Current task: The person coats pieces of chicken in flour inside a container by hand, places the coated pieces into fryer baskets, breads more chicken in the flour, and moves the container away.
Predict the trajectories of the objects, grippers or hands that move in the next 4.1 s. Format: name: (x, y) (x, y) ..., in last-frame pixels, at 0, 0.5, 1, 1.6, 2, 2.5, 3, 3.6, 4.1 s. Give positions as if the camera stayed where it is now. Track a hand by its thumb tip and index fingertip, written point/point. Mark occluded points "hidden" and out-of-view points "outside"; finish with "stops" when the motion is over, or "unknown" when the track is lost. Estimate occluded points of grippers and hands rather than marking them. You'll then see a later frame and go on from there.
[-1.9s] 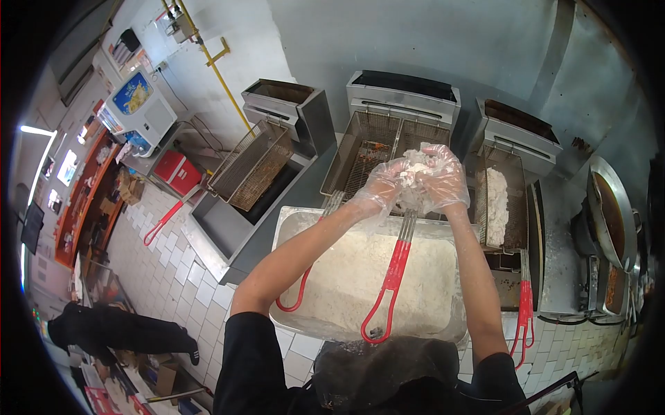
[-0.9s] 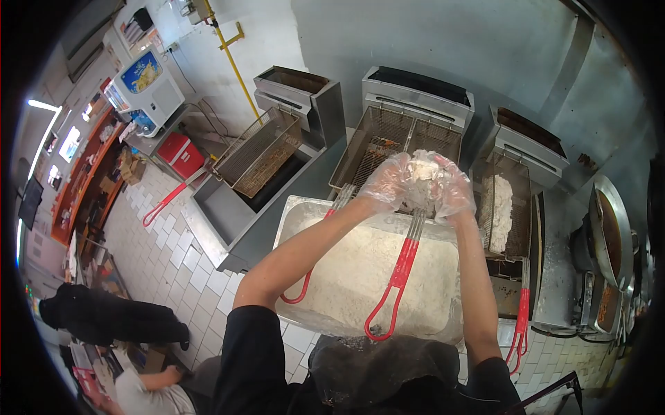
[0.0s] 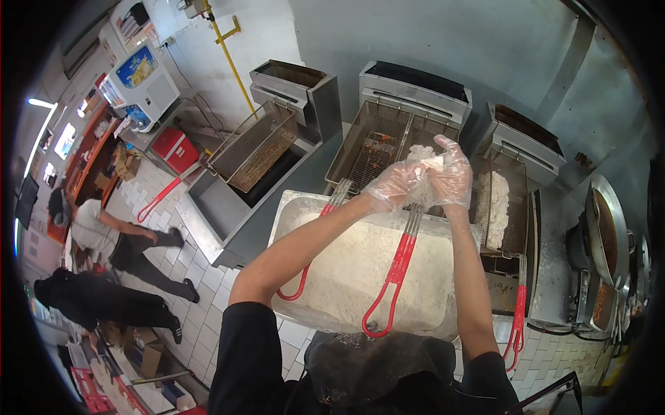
flour-coated chicken piece: (429, 168) (435, 172) (431, 188) (430, 183) (429, 174) (291, 178) hidden hidden hidden
left hand: (426, 175)/(430, 173) (426, 179)/(429, 177) (430, 181)/(428, 181) (434, 181)/(428, 167) (429, 184)/(427, 164) (290, 170)/(286, 164) (359, 306)/(358, 299) (354, 288)/(355, 276) (283, 237)/(284, 239)
right hand: (425, 162)/(437, 142) (456, 175)/(453, 164) (451, 186)/(446, 175) (443, 180)/(438, 176) (438, 178)/(441, 173) (504, 211)/(504, 209) (392, 316)/(392, 315) (415, 294)/(416, 292) (471, 227)/(458, 217)

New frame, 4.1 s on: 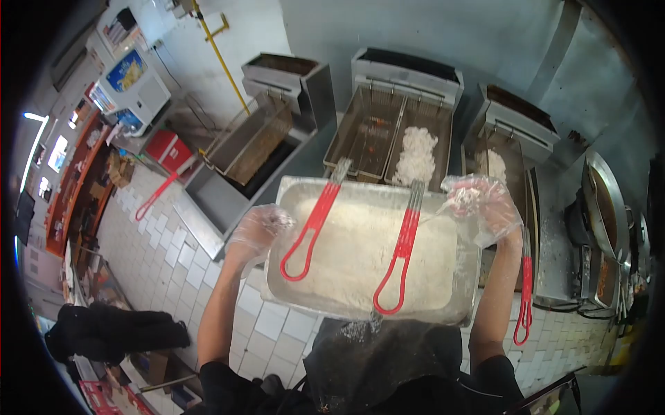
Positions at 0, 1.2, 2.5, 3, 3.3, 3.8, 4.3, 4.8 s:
left hand: (285, 219)/(286, 221) (443, 252)/(454, 236) (334, 293)/(346, 286) (379, 291)/(383, 274) (389, 258)/(396, 249) (371, 250)/(377, 244) (368, 260)/(370, 251) (382, 257)/(386, 254)
right hand: (474, 194)/(461, 186) (453, 207)/(458, 187) (394, 293)/(392, 279) (435, 288)/(430, 279) (438, 282)/(437, 277) (442, 285)/(442, 283) (415, 310)/(415, 304) (403, 268)/(404, 269)

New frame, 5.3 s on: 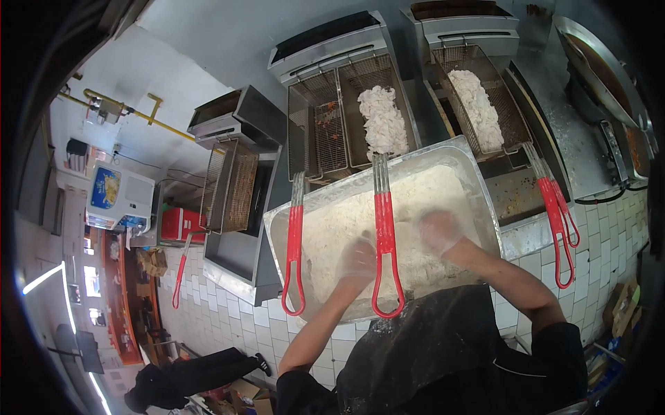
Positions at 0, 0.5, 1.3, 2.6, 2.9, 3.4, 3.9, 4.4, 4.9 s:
left hand: (380, 253)/(381, 245) (402, 269)/(400, 253) (384, 233)/(356, 196) (378, 252)/(379, 246) (389, 236)/(378, 210) (372, 245)/(367, 198) (377, 248)/(375, 219) (372, 247)/(379, 239) (396, 288)/(400, 275)
right hand: (422, 231)/(424, 229) (426, 239)/(429, 229) (435, 209)/(435, 206) (419, 227)/(420, 208) (436, 218)/(435, 206) (434, 199)/(426, 193) (444, 214)/(439, 209) (444, 247)/(442, 236) (426, 285)/(415, 274)

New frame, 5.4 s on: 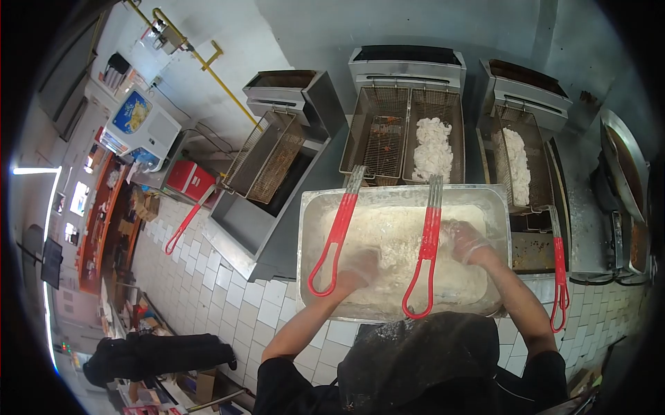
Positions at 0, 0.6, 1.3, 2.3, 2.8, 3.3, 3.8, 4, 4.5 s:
left hand: (384, 270)/(374, 253) (404, 269)/(408, 246) (372, 237)/(371, 221) (407, 295)/(412, 291) (400, 268)/(406, 250) (409, 282)/(410, 236) (411, 270)/(409, 261) (419, 276)/(413, 271) (352, 268)/(351, 264)
right hand: (444, 249)/(439, 227) (420, 255)/(418, 238) (441, 234)/(443, 223) (419, 296)/(414, 294) (455, 262)/(445, 256) (418, 255)/(416, 238) (442, 275)/(431, 272) (453, 289)/(443, 280) (438, 277)/(441, 254)

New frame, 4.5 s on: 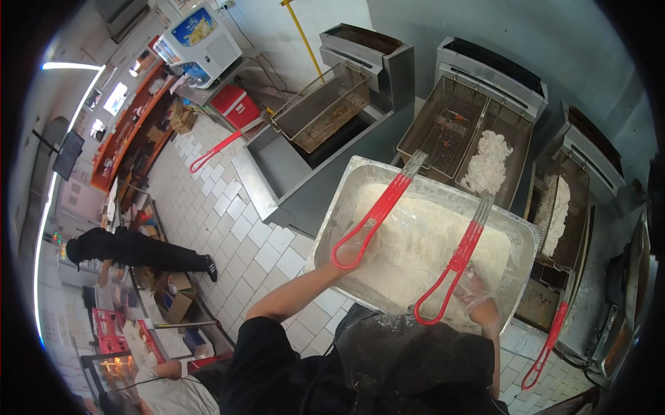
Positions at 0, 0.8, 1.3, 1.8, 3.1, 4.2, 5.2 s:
rectangular metal container of flour: (423, 247) (423, 247) (423, 247) (423, 247) (426, 247) outside (552, 373)
left hand: (373, 248)/(373, 243) (416, 249)/(420, 237) (377, 266)/(375, 248) (425, 296)/(419, 295) (329, 204)/(328, 214) (541, 399)/(529, 395) (568, 368)/(568, 367)
right hand: (453, 290)/(463, 269) (449, 266)/(449, 258) (451, 265)/(450, 255) (475, 307)/(468, 293) (498, 334)/(500, 335) outside (549, 396)/(549, 393)

